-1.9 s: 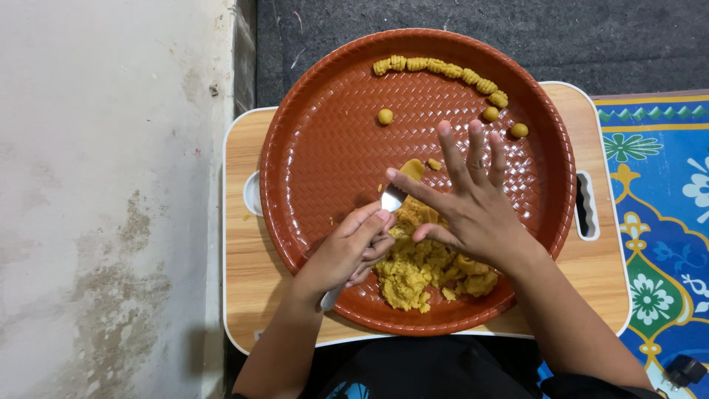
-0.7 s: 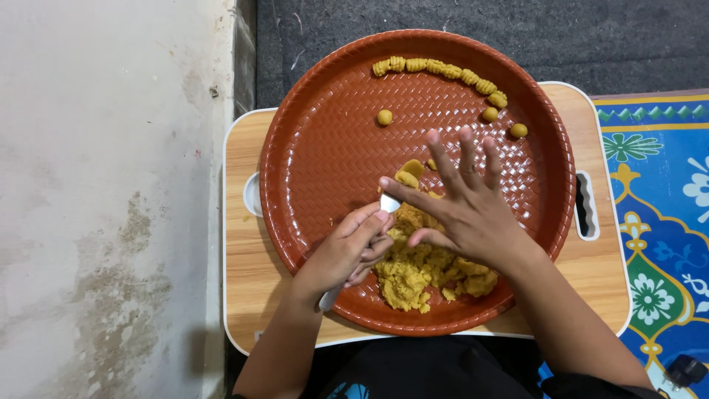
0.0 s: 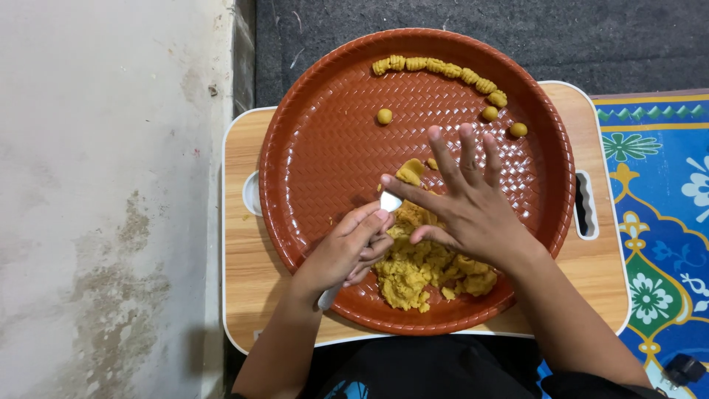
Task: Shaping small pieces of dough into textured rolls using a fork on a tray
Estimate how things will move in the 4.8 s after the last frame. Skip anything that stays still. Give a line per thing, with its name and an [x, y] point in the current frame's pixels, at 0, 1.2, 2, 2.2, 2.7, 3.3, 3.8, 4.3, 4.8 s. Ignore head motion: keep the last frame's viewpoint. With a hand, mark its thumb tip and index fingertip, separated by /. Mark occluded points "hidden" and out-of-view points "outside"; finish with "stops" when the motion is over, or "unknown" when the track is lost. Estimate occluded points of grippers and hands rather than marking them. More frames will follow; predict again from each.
metal fork: [385, 208] [387, 210] [390, 212] [392, 213] [400, 219] [395, 208] [391, 207] [385, 203] [401, 229]
small yellow dough piece: [410, 173] [415, 174] [425, 171] [426, 168] [442, 166] [386, 47] [360, 68] [366, 71] [366, 71]
left hand: [385, 211]/[393, 230] [384, 213]/[389, 235] [387, 216]/[389, 239] [389, 218]/[387, 240] [400, 224]/[396, 246] [394, 215]/[396, 234] [394, 213]/[392, 234] [386, 209]/[385, 230] [403, 238]/[396, 256]
right hand: [404, 244]/[385, 179] [410, 243]/[391, 177] [459, 216]/[414, 162] [467, 205]/[420, 152] [440, 178]/[424, 148] [381, 58]/[374, 37] [366, 76]/[354, 65] [371, 99]/[374, 85] [457, 200]/[452, 188]

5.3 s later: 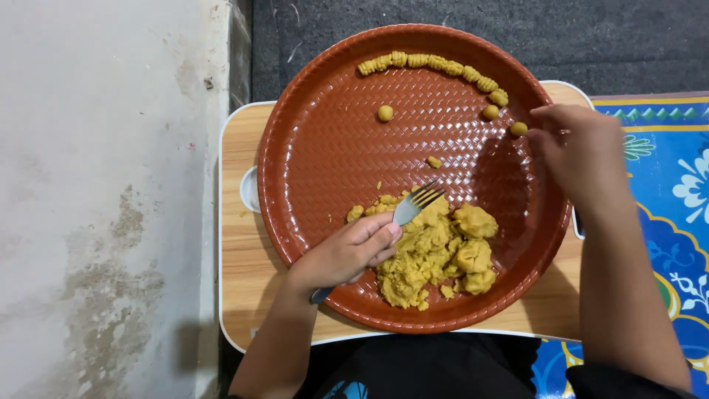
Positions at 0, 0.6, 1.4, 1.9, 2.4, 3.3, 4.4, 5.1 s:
small yellow dough piece: [518, 129] hidden hidden [427, 201] [430, 201] [441, 195] [436, 209] [444, 194]
left hand: [397, 227]/[396, 245] [398, 229]/[391, 248] [399, 226]/[397, 246] [404, 226]/[409, 242] [403, 228]/[414, 243] [412, 228]/[406, 249] [405, 234]/[407, 254] [413, 231]/[410, 248]
right hand: [533, 134]/[534, 112] [442, 221]/[423, 203] [433, 216]/[416, 202] [418, 218]/[411, 196] [424, 219]/[419, 195] [425, 205]/[421, 195] [437, 230]/[425, 203] [430, 202]/[423, 194]

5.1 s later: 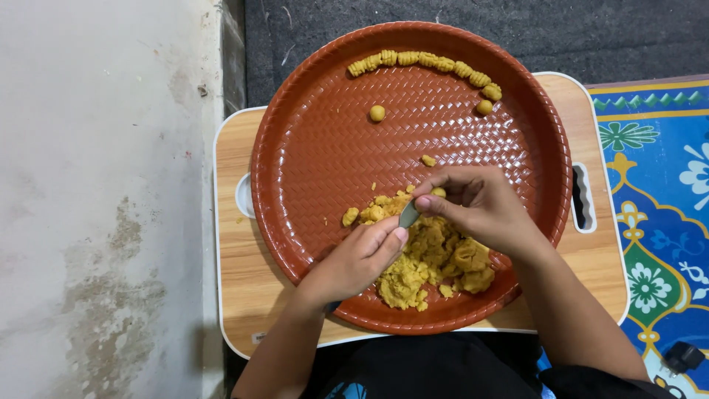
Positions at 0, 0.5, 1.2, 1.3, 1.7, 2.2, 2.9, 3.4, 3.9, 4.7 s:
small yellow dough piece: [435, 195] [426, 201] [428, 205] [428, 208] [431, 211] [427, 201] [423, 204] [429, 207] [424, 195] [431, 192]
left hand: [405, 234]/[404, 251] [405, 231]/[403, 251] [396, 234]/[393, 255] [396, 235]/[389, 256] [396, 239]/[393, 259] [396, 231]/[392, 254] [397, 231]/[398, 253] [397, 235]/[393, 256] [400, 228]/[400, 249] [408, 230]/[407, 248]
right hand: [421, 205]/[414, 196] [425, 200]/[416, 193] [441, 217]/[415, 194] [438, 227]/[414, 198] [438, 225]/[420, 203] [432, 206]/[414, 185] [433, 192]/[417, 164] [425, 224]/[414, 202] [422, 208]/[403, 174] [415, 201]/[419, 160]

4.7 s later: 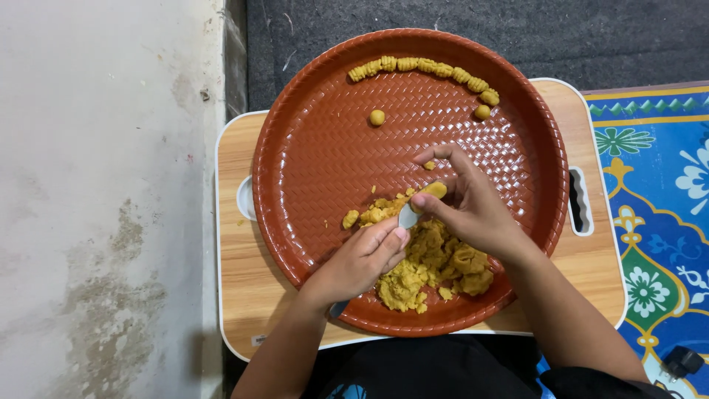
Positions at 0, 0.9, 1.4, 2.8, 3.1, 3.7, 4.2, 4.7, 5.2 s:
metal fork: [401, 225] [401, 226] [401, 226] [383, 211] [381, 217] [384, 217] [380, 214] [376, 211] [373, 208]
small yellow dough piece: [430, 194] [428, 196] [428, 197] [408, 174] [406, 179] [409, 179] [404, 176] [395, 179] [396, 174]
left hand: [407, 231]/[406, 249] [403, 233]/[400, 254] [406, 234]/[404, 253] [383, 215]/[386, 238] [380, 219]/[386, 242] [383, 220]/[385, 244] [379, 218]/[383, 241] [377, 216]/[386, 234] [376, 211]/[387, 231]
right hand: [414, 203]/[417, 162] [420, 201]/[409, 182] [423, 195]/[410, 193] [401, 216]/[391, 183] [397, 219]/[381, 186] [408, 221]/[390, 181] [412, 226]/[389, 175] [411, 215]/[396, 158] [388, 235]/[373, 194]

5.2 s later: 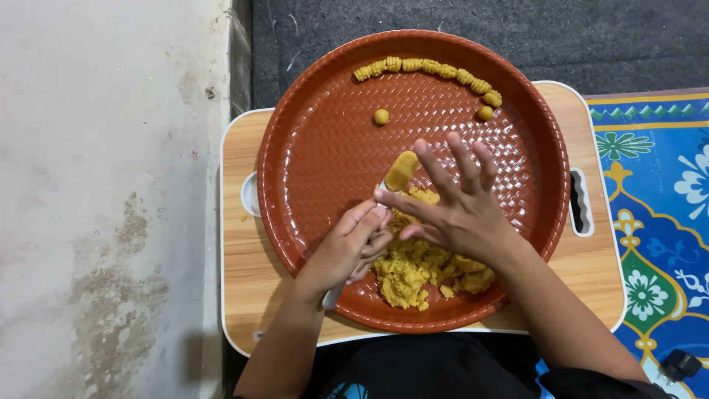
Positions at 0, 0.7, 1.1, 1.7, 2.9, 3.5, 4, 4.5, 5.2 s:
metal fork: [378, 203] [378, 207] [382, 206] [383, 207] [387, 210] [388, 212] [384, 210] [384, 211] [396, 217]
small yellow dough piece: [401, 171] [403, 173] [406, 172] [408, 168] [416, 169] [421, 167] [415, 167] [416, 168] [428, 176]
left hand: [381, 206]/[391, 227] [383, 209]/[392, 226] [382, 209]/[387, 230] [384, 210]/[397, 225] [387, 212]/[390, 235] [385, 216]/[386, 238] [384, 211]/[387, 232] [383, 212]/[383, 234] [397, 218]/[397, 241]
right hand: [392, 231]/[378, 190] [402, 241]/[380, 184] [403, 244]/[381, 182] [406, 233]/[385, 175] [425, 225]/[397, 173] [447, 216]/[409, 172] [414, 236]/[391, 185] [414, 240]/[390, 185] [413, 198]/[428, 158]

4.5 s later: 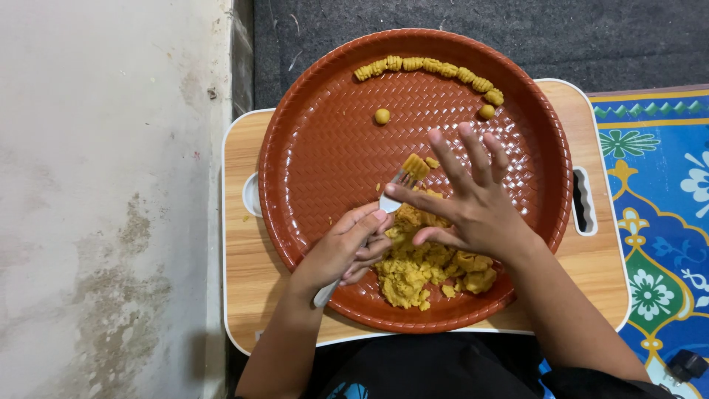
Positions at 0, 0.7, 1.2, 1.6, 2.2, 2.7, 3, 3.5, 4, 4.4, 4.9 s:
metal fork: [383, 211] [396, 216] [399, 215] [399, 216] [399, 218] [397, 216] [372, 193] [353, 182] [322, 166] [326, 165] [360, 182]
small yellow dough piece: [415, 167] [428, 175] [432, 173] [436, 168] [436, 163] [446, 153] [458, 140] [415, 100] [331, 70] [332, 65] [339, 69]
left hand: [383, 211]/[383, 234] [396, 218]/[396, 240] [398, 217]/[401, 238] [398, 218]/[399, 239] [399, 221]/[418, 226] [396, 221]/[410, 233] [375, 196]/[375, 217] [354, 183]/[364, 204] [325, 167]/[336, 190] [328, 168]/[340, 189] [361, 184]/[363, 207]
right hand: [414, 239]/[389, 184] [413, 197]/[428, 157] [421, 187]/[429, 149] [422, 183]/[426, 151] [439, 170]/[426, 163] [453, 154]/[433, 151] [451, 155]/[448, 129] [425, 103]/[417, 87] [334, 77]/[330, 63] [338, 72]/[333, 60] [471, 100]/[471, 89]

